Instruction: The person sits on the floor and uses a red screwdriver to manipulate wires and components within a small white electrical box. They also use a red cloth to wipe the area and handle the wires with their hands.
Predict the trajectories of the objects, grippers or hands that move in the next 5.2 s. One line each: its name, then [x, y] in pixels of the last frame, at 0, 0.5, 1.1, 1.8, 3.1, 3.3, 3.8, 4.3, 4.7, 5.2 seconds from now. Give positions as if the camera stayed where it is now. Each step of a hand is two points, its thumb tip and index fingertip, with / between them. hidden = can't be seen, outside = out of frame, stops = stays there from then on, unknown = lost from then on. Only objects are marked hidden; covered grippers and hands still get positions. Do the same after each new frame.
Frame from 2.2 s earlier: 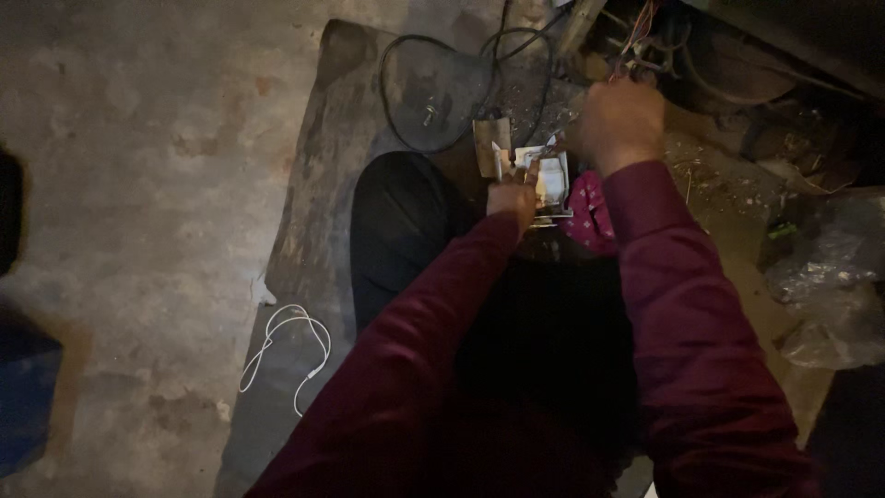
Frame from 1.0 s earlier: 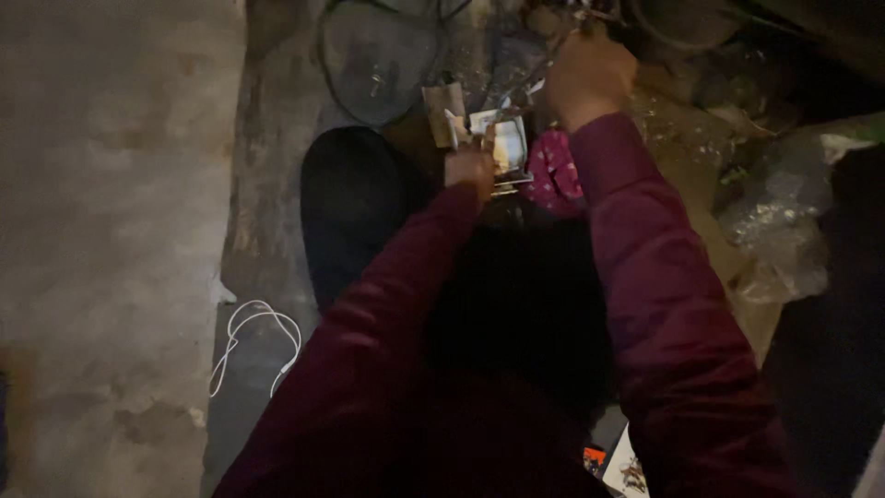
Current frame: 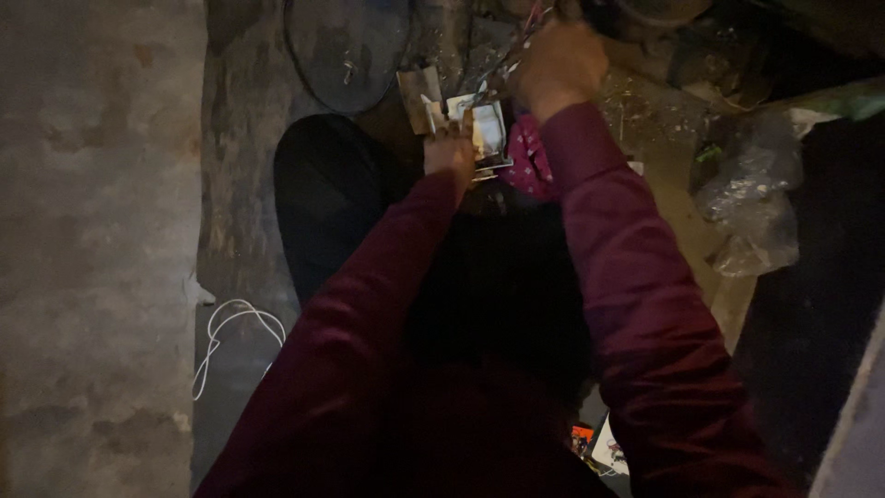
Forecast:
red screwdriver: [503, 83] [529, 109] [529, 102] [521, 89] [501, 88] [511, 92] [524, 102] [528, 100] [519, 100] [515, 98]
left hand: [473, 151]/[465, 109] [487, 151]/[478, 113] [482, 152]/[481, 118] stops
right hand: [535, 57]/[553, 51] [532, 110]/[575, 103] [536, 106]/[563, 78] [533, 95]/[558, 75] [529, 55]/[541, 56] [534, 66]/[559, 57] [542, 98]/[584, 93] [533, 106]/[563, 100] [523, 107]/[561, 86] [537, 96]/[562, 97]

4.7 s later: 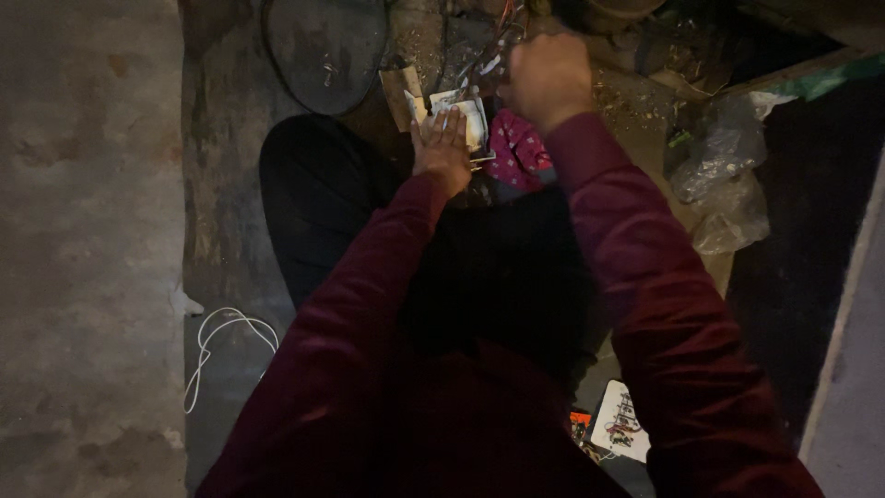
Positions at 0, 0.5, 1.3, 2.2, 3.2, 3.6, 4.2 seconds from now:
red screwdriver: [495, 89] [491, 87] hidden [537, 154] [562, 136] [557, 147] [568, 128]
small white electrical box: [458, 125] [458, 122] [452, 120] [464, 118] [453, 114] [459, 118] outside
left hand: [464, 148]/[461, 113] [466, 146]/[461, 113] [464, 152]/[462, 112] [467, 172]/[465, 149] [465, 181]/[462, 151] [460, 161]/[461, 154] [513, 64]/[531, 36]
right hand: [500, 95]/[535, 73] [512, 84]/[537, 84] [485, 63]/[487, 56] [543, 169]/[560, 173] [570, 160]/[575, 167] [563, 159]/[576, 163] [573, 148]/[583, 147]

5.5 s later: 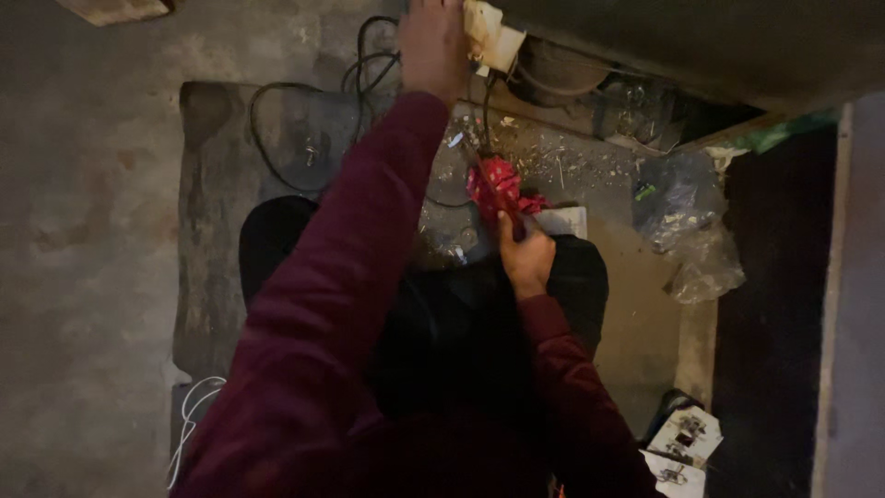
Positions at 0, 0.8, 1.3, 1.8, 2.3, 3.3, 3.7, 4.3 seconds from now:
red screwdriver: [491, 187] [486, 190] [487, 193] [487, 195] [490, 203] [484, 210] [469, 223] [471, 221]
left hand: [459, 36]/outside [447, 51]/[447, 47] [484, 60]/[472, 38] [476, 52]/[460, 38] [452, 43]/[455, 56] [418, 223]/[416, 219] [421, 215]/[419, 219] [423, 213]/[421, 216]
right hand: [503, 215]/[519, 215] [498, 217]/[515, 218] [498, 219]/[514, 216] [498, 219]/[512, 219] [497, 223]/[512, 226] [500, 229]/[520, 223] [489, 243]/[504, 235] [487, 241]/[504, 234]

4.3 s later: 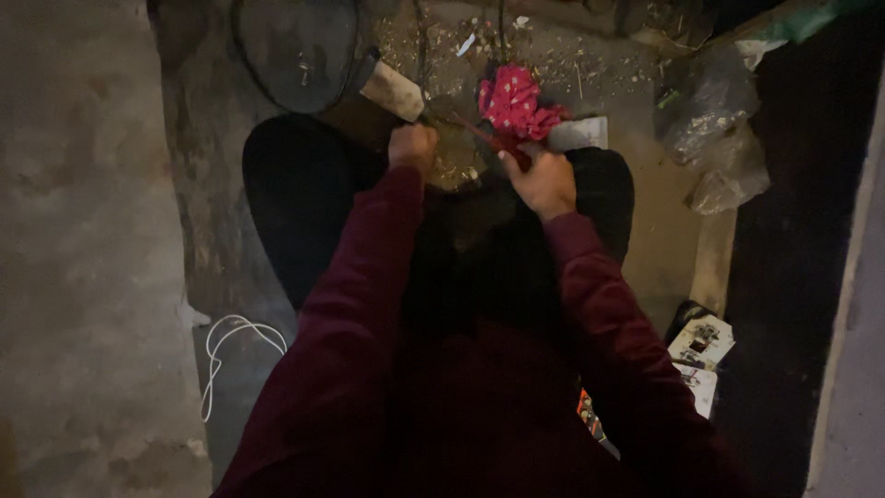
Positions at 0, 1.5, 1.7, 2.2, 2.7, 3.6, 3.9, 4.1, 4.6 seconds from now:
red screwdriver: [483, 136] [477, 139] [477, 140] [478, 144] [479, 148] [501, 130] [528, 88] [538, 54] [542, 28]
left hand: [427, 138]/[425, 142] [402, 86]/[406, 81] [404, 85]/[408, 82] [404, 85]/[407, 76] [403, 82]/[407, 76] [414, 94]/[411, 83] [432, 120]/[435, 104] [432, 137]/[441, 121] [438, 136]/[441, 122]
right hand: [501, 155]/[519, 149] [517, 173]/[527, 162] [516, 172]/[527, 162] [507, 184]/[525, 168] [503, 191]/[520, 163] [522, 163]/[529, 154] [542, 140]/[544, 130] [549, 117]/[552, 107] [548, 89]/[545, 89]

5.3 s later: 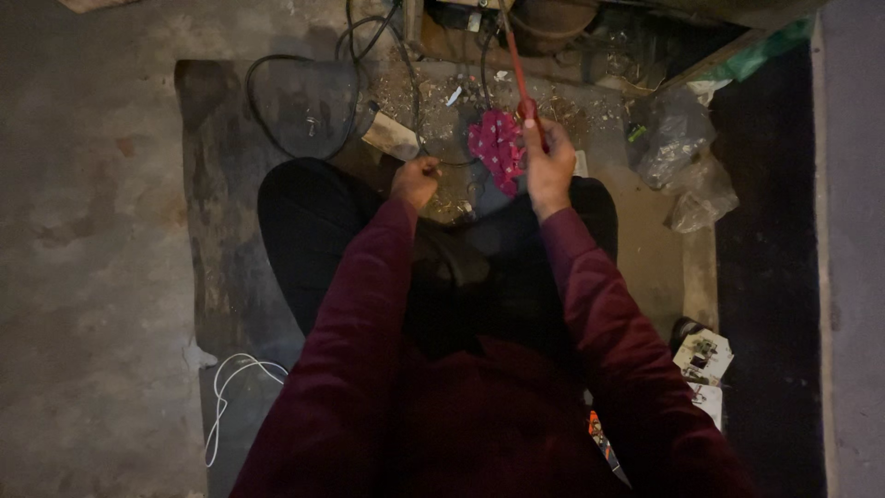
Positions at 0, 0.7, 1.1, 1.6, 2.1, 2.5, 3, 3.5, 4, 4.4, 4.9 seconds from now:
red screwdriver: [520, 75] [519, 67] [517, 57] [514, 73] [508, 76] [499, 85] [501, 83] [495, 98] [490, 86] stops
left hand: [435, 175]/[437, 162] [435, 178]/[439, 161] [440, 159]/[439, 137] [489, 29]/outside [479, 25]/outside [465, 27]/outside [473, 35]/[471, 2] [470, 31]/[463, 5] outside [457, 4]/outside [454, 7]/outside
right hand: [529, 121]/[528, 121] [528, 114]/[525, 116] [527, 103]/[522, 102] [520, 108]/[513, 113] [513, 107]/[515, 113] [507, 116]/[495, 138] [507, 119]/[491, 134] [500, 139]/[496, 134] [498, 130]/[490, 135] [500, 117]/[487, 129] [497, 124]/[487, 133]

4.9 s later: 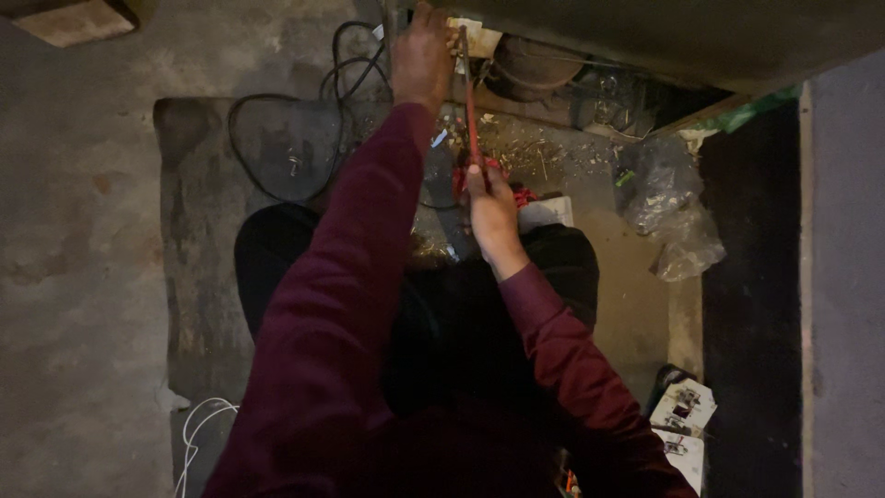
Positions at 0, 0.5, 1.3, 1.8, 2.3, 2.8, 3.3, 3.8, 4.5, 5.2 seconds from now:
left hand: [436, 42]/[441, 16] [431, 39]/[444, 13] [428, 35]/[439, 2] [434, 30]/[438, 10] [437, 37]/[437, 13] [435, 37]/[438, 13] [444, 28]/[441, 14] [443, 72]/[457, 86] [457, 99]/[469, 123] [479, 217]/[454, 200]
right hand: [475, 171]/[465, 176] [466, 174]/[468, 173] [465, 168]/[466, 170] [466, 171]/[461, 169] [468, 170]/[468, 173] [469, 168]/[474, 160] [474, 163]/[460, 175] [482, 157]/[464, 166] [480, 136]/[462, 153] [482, 142]/[459, 152]

